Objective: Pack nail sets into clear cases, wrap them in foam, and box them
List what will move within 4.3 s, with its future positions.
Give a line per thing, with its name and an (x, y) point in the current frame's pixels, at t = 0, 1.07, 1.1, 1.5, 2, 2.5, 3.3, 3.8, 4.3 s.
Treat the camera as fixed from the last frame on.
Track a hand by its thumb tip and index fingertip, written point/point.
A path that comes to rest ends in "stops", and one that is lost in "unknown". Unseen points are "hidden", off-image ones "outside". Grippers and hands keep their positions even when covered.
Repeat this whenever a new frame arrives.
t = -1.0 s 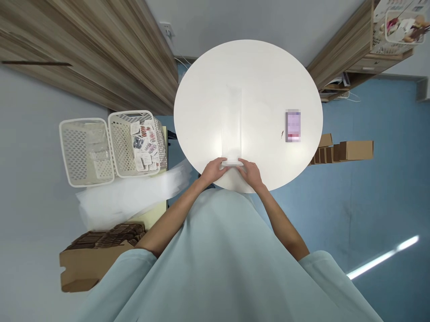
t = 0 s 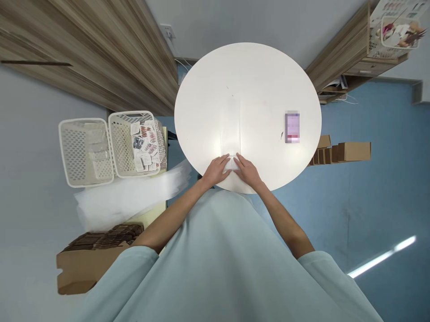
white foam-wrapped nail case: (231, 164) (231, 154) (231, 154) (228, 168) (228, 153) (228, 162) (227, 152) (220, 156) (213, 163)
left hand: (230, 170)/(232, 158) (225, 157)/(230, 148) (225, 157)/(230, 149) (226, 176)/(226, 164) (223, 155)/(220, 156) (225, 168)/(228, 158) (224, 156)/(218, 160) (214, 155)/(209, 150) (204, 163)/(202, 162)
right hand: (235, 170)/(232, 158) (233, 158)/(231, 147) (232, 160)/(231, 148) (232, 175)/(232, 165) (236, 153)/(237, 152) (233, 169)/(230, 160) (234, 155)/(237, 149) (225, 164)/(225, 158) (214, 177)/(212, 166)

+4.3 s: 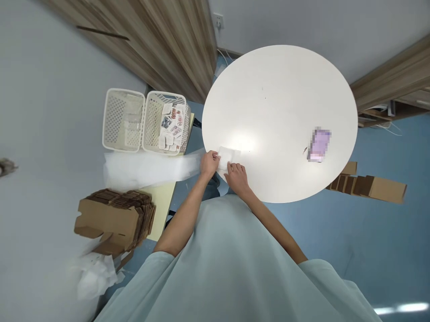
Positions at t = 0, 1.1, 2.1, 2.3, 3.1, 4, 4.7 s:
brown cardboard mailer box: hidden hidden (101, 229) (95, 233) (71, 250) (264, 162) (262, 158)
left hand: (219, 157)/(218, 155) (136, 236)/(135, 228) (126, 237)/(134, 232) (107, 248)/(118, 239) (72, 281)/(54, 291) (250, 180)/(260, 175) (250, 176)/(251, 176)
right hand: (225, 173)/(226, 162) (182, 226)/(183, 216) (148, 236)/(138, 228) (152, 237)/(143, 229) (140, 257)/(171, 220) (294, 177)/(293, 174) (275, 160)/(279, 145)

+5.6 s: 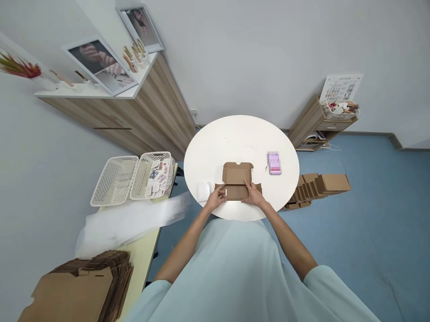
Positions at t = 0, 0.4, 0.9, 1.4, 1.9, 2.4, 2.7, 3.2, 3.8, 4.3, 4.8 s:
white foam-wrapped nail case: (204, 191) (204, 191) (204, 191) (204, 191) (204, 191) (204, 191) (204, 191) (204, 191) (206, 191) (222, 186) (239, 190)
left hand: (226, 199)/(224, 184) (223, 196)/(227, 190) (225, 194)/(223, 194) (226, 196)/(225, 197) (225, 196)/(227, 196) (225, 196)/(227, 195) (226, 196)/(227, 195) (224, 192)/(221, 192) (206, 190)/(199, 193) (220, 185)/(209, 188) (235, 191)/(231, 190)
right hand: (242, 201)/(244, 179) (242, 202)/(243, 180) (242, 203)/(244, 180) (240, 205)/(243, 179) (259, 190)/(263, 185) (248, 193)/(251, 195) (252, 191)/(252, 196) (251, 191)/(254, 194) (252, 195)/(254, 200) (241, 190)/(240, 189) (244, 191)/(243, 187)

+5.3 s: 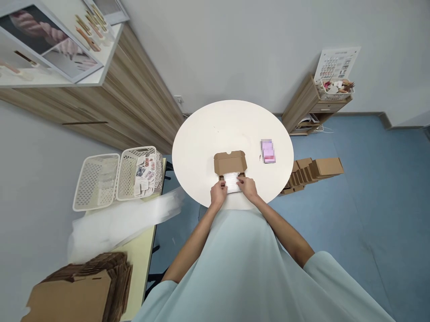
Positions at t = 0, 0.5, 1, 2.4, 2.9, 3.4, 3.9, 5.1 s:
brown cardboard mailer box: (230, 170) (230, 170) (231, 172) (233, 181) stops
left hand: (225, 187)/(227, 183) (226, 191)/(229, 189) (219, 168)/(211, 160) (220, 193)/(219, 179) (221, 196)/(224, 188) (220, 196)/(220, 188) (219, 190)/(218, 186) (221, 182)/(219, 177)
right hand: (239, 183)/(236, 178) (238, 185)/(236, 187) (247, 163)/(248, 162) (246, 193)/(247, 178) (246, 194)/(245, 189) (248, 193)/(245, 187) (244, 188)/(244, 183) (246, 180)/(246, 176)

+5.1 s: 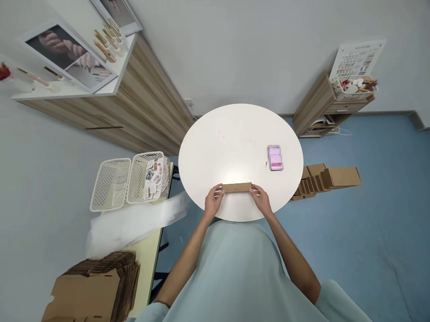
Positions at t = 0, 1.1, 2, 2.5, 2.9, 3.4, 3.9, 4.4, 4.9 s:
brown cardboard mailer box: (236, 188) (240, 195) (301, 232) (358, 187) (356, 168) (350, 170) (355, 175) stops
left hand: (224, 190)/(222, 185) (229, 203)/(224, 199) (294, 245)/(285, 233) (347, 197)/(337, 187) (348, 177)/(341, 172) (342, 180)/(335, 176) (342, 189)/(336, 186) (275, 226)/(272, 222) (209, 248)/(210, 247)
right hand: (250, 189)/(250, 185) (254, 198)/(252, 194) (324, 242)/(315, 233) (386, 198)/(370, 192) (377, 173)/(365, 171) (370, 176)/(359, 175) (382, 178)/(372, 174) (308, 205)/(303, 198) (230, 220)/(231, 214)

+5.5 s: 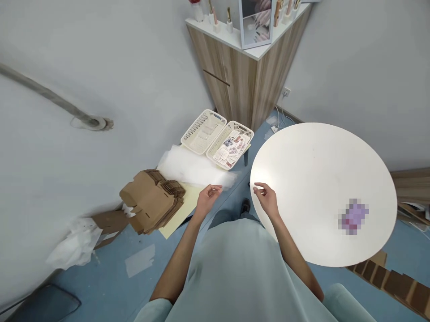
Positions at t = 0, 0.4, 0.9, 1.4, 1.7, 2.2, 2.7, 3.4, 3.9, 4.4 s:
card of dark press-on nails: hidden hidden hidden (222, 147) (240, 156) (291, 191) (292, 192) (285, 184) (282, 184) (278, 187)
left hand: (221, 189)/(219, 191) (220, 160)/(220, 160) (220, 153)/(220, 154) (218, 148)/(216, 150) (235, 154)/(234, 157) (288, 189)/(279, 191) (289, 189)/(292, 196) (281, 186)/(280, 181) (273, 184)/(271, 178) (271, 178)/(280, 185)
right hand: (254, 187)/(253, 185) (251, 176)/(253, 177) (250, 182)/(251, 184) (256, 182)/(255, 182) (266, 184)/(264, 182) (304, 194)/(297, 196) (310, 187)/(301, 190) (292, 179)/(289, 185) (297, 180)/(293, 187) (298, 183)/(291, 189)

